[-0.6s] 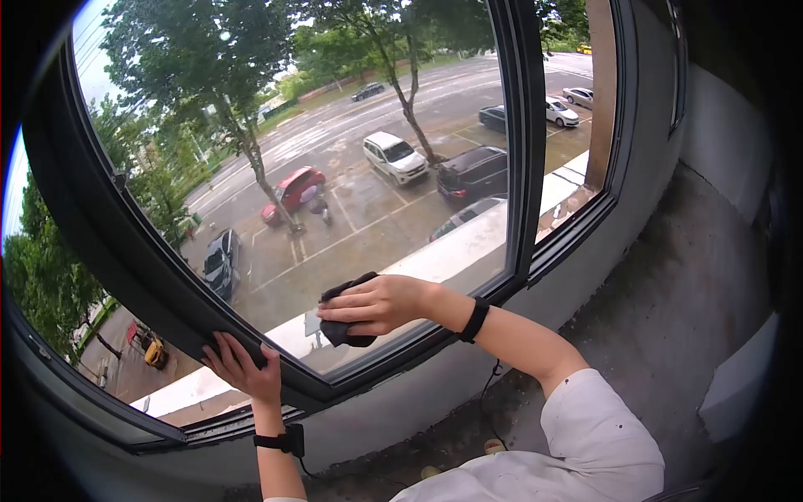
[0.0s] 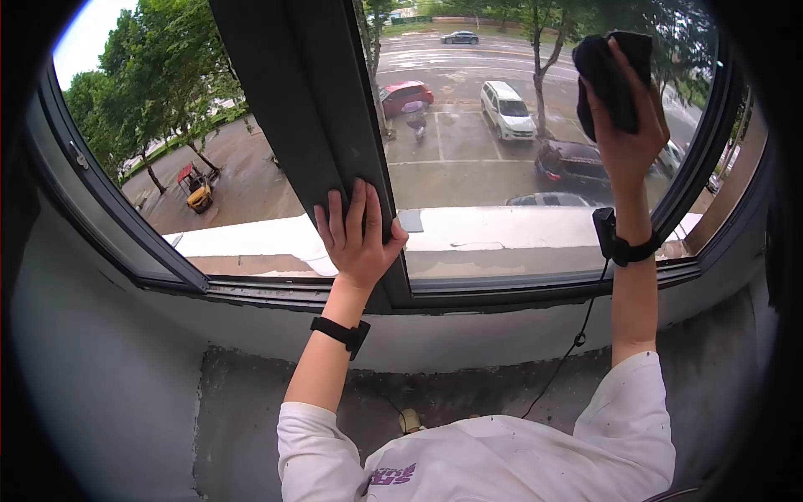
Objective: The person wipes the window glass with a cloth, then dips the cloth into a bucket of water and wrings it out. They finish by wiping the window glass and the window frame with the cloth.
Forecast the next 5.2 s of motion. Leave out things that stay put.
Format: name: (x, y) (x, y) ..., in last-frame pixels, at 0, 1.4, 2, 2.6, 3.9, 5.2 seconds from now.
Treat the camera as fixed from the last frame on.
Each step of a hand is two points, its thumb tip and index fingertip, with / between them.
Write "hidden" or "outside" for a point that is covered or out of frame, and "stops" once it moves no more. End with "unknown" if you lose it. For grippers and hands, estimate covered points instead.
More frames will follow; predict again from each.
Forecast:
dark cleaning cloth: (614, 83) (660, 213) (445, 240) (391, 110) (660, 164) (542, 214)
right hand: (591, 84)/(608, 49) (656, 211)/(665, 190) (439, 252)/(430, 243) (400, 127)/(362, 101) (653, 164)/(664, 145) (535, 227)/(538, 224)

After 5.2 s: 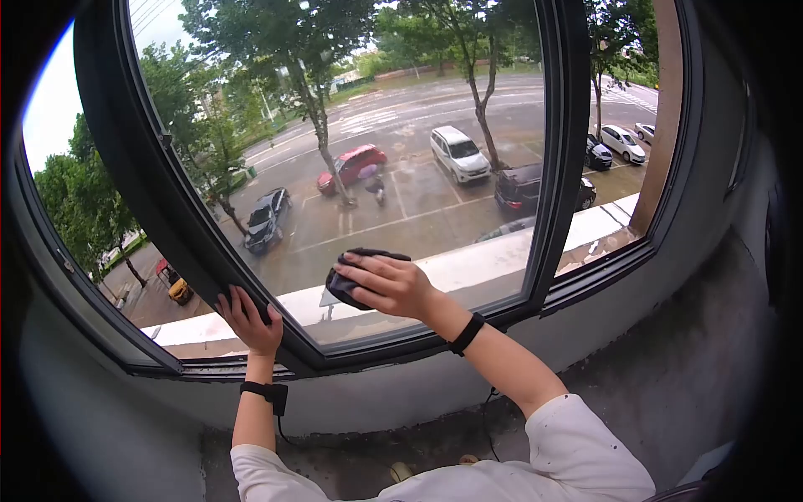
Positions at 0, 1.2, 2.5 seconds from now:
dark cleaning cloth: (363, 279) (496, 207) (195, 184)
left hand: (267, 310)/(239, 289) (273, 311)/(250, 290) (274, 310)/(255, 287)
right hand: (358, 290)/(359, 288) (498, 215)/(490, 213) (200, 199)/(181, 186)

